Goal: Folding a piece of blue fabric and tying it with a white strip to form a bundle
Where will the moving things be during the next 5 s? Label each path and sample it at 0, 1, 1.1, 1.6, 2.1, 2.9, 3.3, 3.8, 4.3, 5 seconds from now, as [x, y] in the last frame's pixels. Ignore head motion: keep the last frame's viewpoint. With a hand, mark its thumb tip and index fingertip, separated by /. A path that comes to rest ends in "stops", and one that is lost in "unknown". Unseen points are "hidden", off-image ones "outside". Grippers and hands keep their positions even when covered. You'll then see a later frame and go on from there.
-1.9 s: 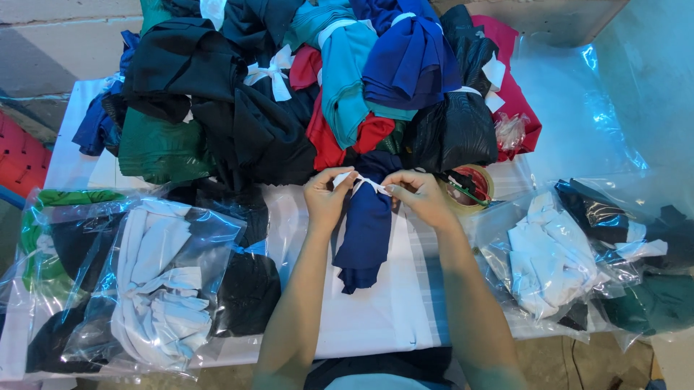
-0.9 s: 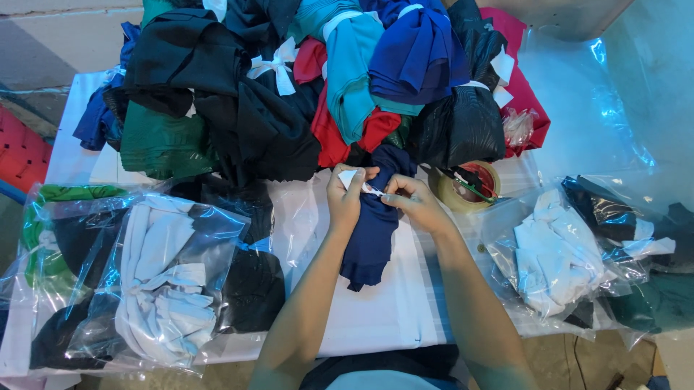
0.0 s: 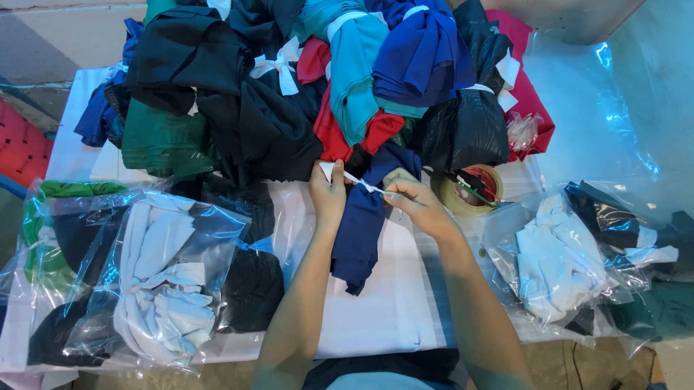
folded navy blue fabric: [363, 220] [365, 212] [365, 213] [367, 215] [366, 214] [375, 215] [384, 210] [366, 207] [364, 206] [366, 216]
white cloth strip: [363, 184] [376, 193] [379, 191] [382, 192] [380, 190] [371, 194] [383, 186] [367, 177] [364, 178] [376, 192]
left hand: [337, 159]/[339, 171] [385, 202]/[374, 162] [385, 202]/[378, 164] [388, 195]/[377, 169] [382, 192]/[377, 167] [360, 178]/[356, 163] [345, 180]/[338, 164] [371, 173]/[368, 164] [339, 158]/[355, 168] [346, 163]/[363, 171]
right hand: [384, 195]/[391, 207] [381, 184]/[399, 160] [383, 181]/[398, 162] [385, 178]/[397, 166] [396, 172]/[401, 164] [378, 190]/[387, 194] [398, 170]/[404, 192] [381, 182]/[377, 169] [383, 184]/[384, 188] [399, 185]/[400, 200]

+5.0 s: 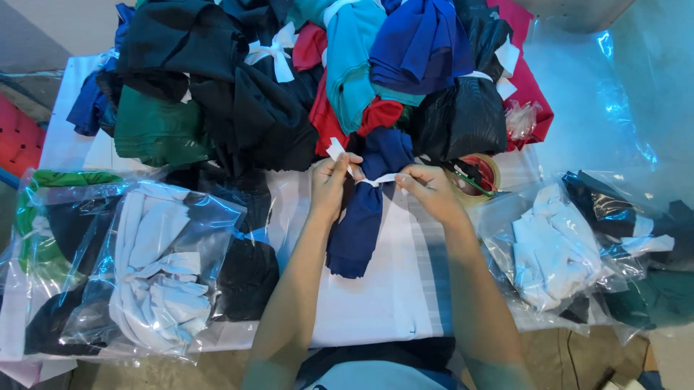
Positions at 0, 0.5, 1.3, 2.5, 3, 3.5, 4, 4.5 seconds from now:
folded navy blue fabric: [363, 206] [367, 218] [363, 213] [365, 219] stops
white cloth strip: [373, 181] [376, 170] [351, 168] [371, 175] [369, 181] [366, 172] stops
left hand: [343, 152]/[360, 160] [376, 189]/[374, 150] [345, 155]/[353, 146] [381, 183]/[374, 178] [363, 164]/[355, 189] [368, 158]/[359, 180] [363, 153]/[357, 179] [358, 154]/[346, 145]
right hand: [397, 174]/[397, 188] [375, 173]/[374, 186] [384, 173]/[374, 155] [380, 173]/[379, 169] [380, 176]/[376, 172] [368, 173]/[367, 176] [378, 173]/[371, 154] [367, 174]/[374, 177]

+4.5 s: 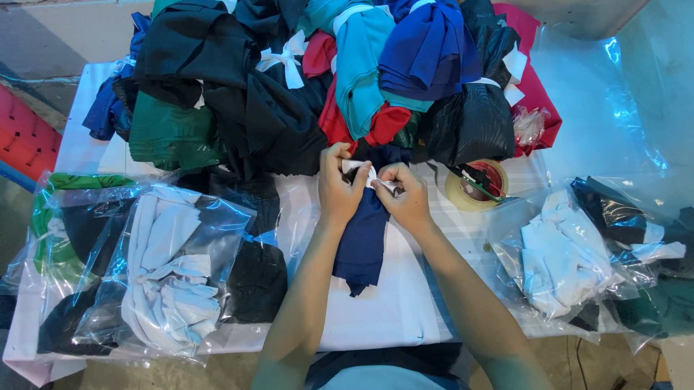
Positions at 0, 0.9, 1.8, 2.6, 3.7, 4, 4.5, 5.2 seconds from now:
folded navy blue fabric: [365, 223] [364, 223] [362, 223] [365, 221] [368, 220] [368, 222] [358, 195] [355, 202]
left hand: [363, 159]/[352, 150] [366, 173]/[369, 175] [370, 177]/[369, 178] [370, 171]/[356, 192] [363, 177]/[349, 198] [362, 166]/[359, 187] [364, 175]/[356, 168] [360, 161]/[357, 179]
right hand: [372, 179]/[379, 181] [378, 176]/[375, 178] [378, 186]/[376, 179] [388, 181]/[386, 182] [393, 171]/[392, 174] [381, 178]/[372, 170] [430, 167]/[425, 156] [403, 166]/[402, 180]

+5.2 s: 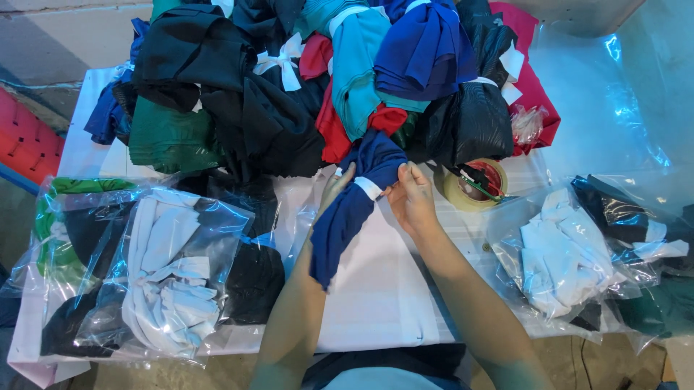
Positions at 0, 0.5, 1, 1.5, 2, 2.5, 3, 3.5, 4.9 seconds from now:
folded navy blue fabric: [352, 203] [372, 213] stops
white cloth strip: [368, 187] [380, 197] [374, 196] [372, 194] [371, 193] [371, 193] [372, 193] [373, 196] [380, 193]
left hand: [357, 162]/[354, 179] [367, 169]/[366, 160] [359, 166]/[366, 172] [359, 164]/[362, 175] [359, 162]/[361, 174] [359, 161]/[362, 173] [361, 160]/[363, 173] [369, 164]/[362, 179] [373, 177]/[368, 159]
right hand: [399, 165]/[398, 179] [389, 172]/[383, 172] [377, 180]/[388, 169] [380, 175]/[385, 165] [379, 174]/[383, 165] [380, 172]/[384, 163] [379, 172]/[382, 160] [376, 176]/[391, 167] [392, 171]/[398, 162]

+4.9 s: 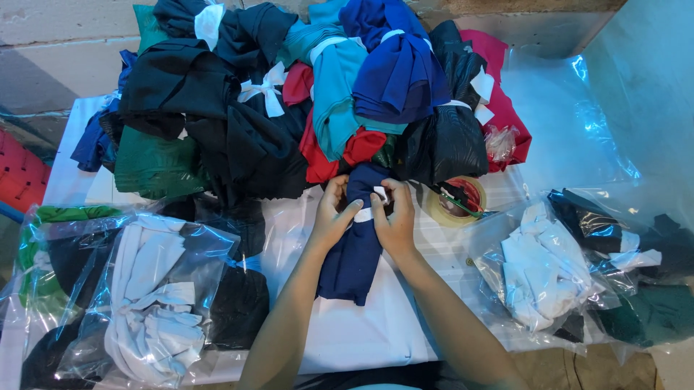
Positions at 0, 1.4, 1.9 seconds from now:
right hand: [376, 192]/[382, 183] [372, 194]/[375, 185] [499, 163]/[500, 155]

